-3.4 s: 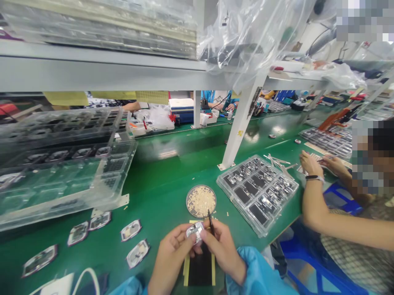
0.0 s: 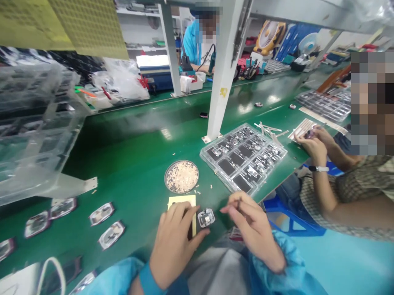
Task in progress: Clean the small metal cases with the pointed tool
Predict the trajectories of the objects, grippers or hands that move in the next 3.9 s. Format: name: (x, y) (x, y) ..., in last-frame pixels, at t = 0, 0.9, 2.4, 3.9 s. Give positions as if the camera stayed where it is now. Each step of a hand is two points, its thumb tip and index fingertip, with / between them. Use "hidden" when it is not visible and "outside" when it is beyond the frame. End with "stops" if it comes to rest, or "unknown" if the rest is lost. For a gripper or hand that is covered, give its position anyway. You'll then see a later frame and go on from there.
black pointed tweezers: (237, 210) (243, 235) hidden (206, 213)
small purple-edged metal case: (206, 218) (206, 219) (208, 218) (193, 220)
left hand: (203, 227)/(204, 211) (202, 229)/(212, 216) (203, 228)/(211, 213) (189, 224)/(197, 214)
right hand: (230, 207)/(223, 213) (228, 231)/(223, 229) (211, 212)/(219, 207) (197, 220)/(199, 218)

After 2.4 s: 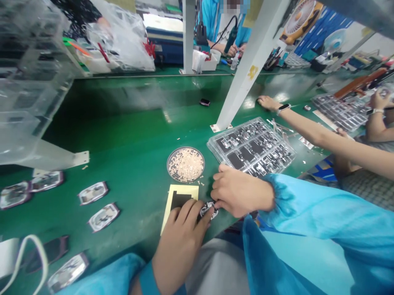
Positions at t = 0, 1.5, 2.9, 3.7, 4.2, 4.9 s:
black pointed tweezers: hidden (212, 208) (211, 175) (216, 186) (212, 183) (197, 183)
small purple-edged metal case: (209, 211) (195, 220) (148, 171) (102, 112) stops
small purple-edged metal case: (205, 102) (205, 102) (205, 102) (174, 163) (146, 217) (139, 215)
left hand: (204, 221)/(215, 207) (192, 217)/(203, 208) (151, 169)/(150, 163) (199, 110)/(196, 102) (166, 182)/(171, 177) (167, 193)/(170, 192)
right hand: (216, 206)/(224, 202) (203, 214)/(204, 212) (203, 176)/(200, 174) (211, 188)/(216, 198) (202, 186)/(202, 184) (185, 187)/(187, 186)

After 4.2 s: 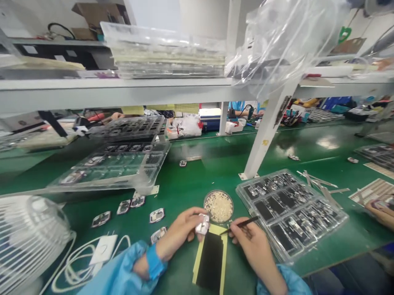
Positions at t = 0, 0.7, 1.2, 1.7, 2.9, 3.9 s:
black pointed tweezers: (241, 225) (228, 222) (228, 223) (230, 223) (228, 241) (230, 234)
small purple-edged metal case: (203, 224) (194, 222) (188, 222) stops
left hand: (206, 213)/(208, 212) (205, 225)/(206, 227) (205, 227)/(204, 225) (203, 225)/(205, 227) (205, 225)/(207, 225) (201, 221)/(207, 219)
right hand: (232, 224)/(232, 225) (219, 223)/(220, 223) (220, 225)/(220, 225) (222, 224)/(222, 225) (216, 239)/(212, 235) (219, 235)/(217, 237)

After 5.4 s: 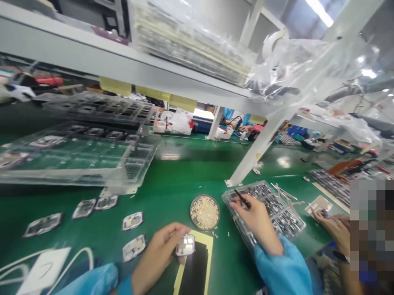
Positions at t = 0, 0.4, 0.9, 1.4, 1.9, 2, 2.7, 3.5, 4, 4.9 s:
black pointed tweezers: (242, 199) (206, 224) (216, 248) (213, 242) (211, 244) (212, 243) (209, 253) (204, 258) (204, 259) (213, 247)
small purple-edged metal case: (185, 244) (187, 260) (193, 244) (195, 245) (196, 246) (196, 247) (195, 245) (194, 248) (195, 249) (193, 240)
small circuit board module: hidden (191, 233) (194, 251) (194, 247) (196, 247) (196, 248) hidden hidden hidden hidden
left hand: (191, 228)/(191, 237) (195, 239)/(189, 251) (192, 245)/(197, 233) (194, 253)/(196, 233) (196, 254)/(197, 235) (197, 255)/(197, 237) (197, 249)/(196, 236) (197, 256)/(197, 240) (194, 256)/(198, 240) (191, 250)/(193, 232)
right hand: (231, 204)/(231, 203) (193, 230)/(192, 223) (202, 246)/(206, 260) (202, 240)/(206, 257) (201, 246)/(204, 241) (202, 246)/(204, 242) (199, 257)/(198, 246) (203, 260)/(195, 250) (202, 260)/(194, 251) (205, 246)/(204, 253)

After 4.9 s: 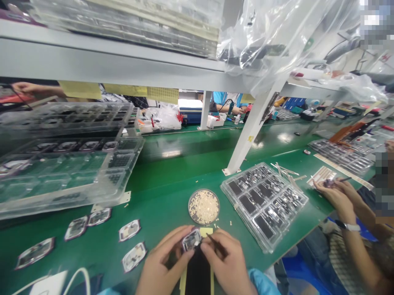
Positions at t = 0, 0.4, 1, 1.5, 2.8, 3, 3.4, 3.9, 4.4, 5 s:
black pointed tweezers: (213, 243) (215, 237) (216, 235) (212, 236) (211, 245) (210, 243) (207, 242) (213, 246) (219, 238) (204, 251)
small purple-edged metal case: (191, 240) (192, 242) (192, 243) (191, 243) (190, 247) (190, 245) (193, 247) (193, 254) (193, 246) (189, 247)
left hand: (190, 250)/(191, 231) (191, 250)/(193, 233) (192, 252)/(194, 233) (193, 252)/(193, 233) (187, 243)/(192, 234) (192, 247)/(193, 236) (191, 252)/(195, 239) (193, 259)/(195, 249) (191, 251)/(196, 242) (188, 252)/(196, 240)
right hand: (204, 244)/(204, 250) (200, 240)/(204, 251) (199, 240)/(206, 244) (198, 241)/(199, 235) (197, 246)/(198, 247) (197, 244)/(197, 241) (190, 250)/(197, 248) (195, 256)/(198, 254) (206, 237)/(205, 238) (198, 251)/(193, 249)

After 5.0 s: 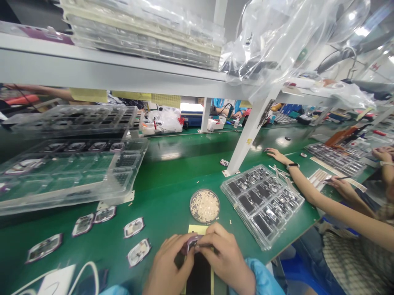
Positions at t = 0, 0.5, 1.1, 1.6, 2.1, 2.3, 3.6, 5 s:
black pointed tweezers: (206, 246) (217, 212) (227, 231) (246, 234) (245, 229) (247, 231) (214, 225) (215, 240)
small purple-edged metal case: (191, 243) (192, 242) (171, 206) (163, 175) stops
small purple-edged metal case: (224, 162) (224, 162) (224, 162) (224, 162) (241, 170) (238, 196) (194, 237) (193, 239)
left hand: (191, 247)/(198, 236) (189, 243)/(193, 234) (173, 200)/(173, 196) (203, 171)/(199, 165) (219, 171)/(215, 166) (212, 197)/(208, 186) (193, 239)/(190, 238) (192, 241)/(191, 239)
right hand: (200, 245)/(196, 244) (213, 214)/(210, 220) (221, 230)/(219, 234) (240, 230)/(240, 240) (240, 230)/(236, 235) (237, 230)/(233, 230) (204, 230)/(202, 229) (201, 243)/(198, 241)

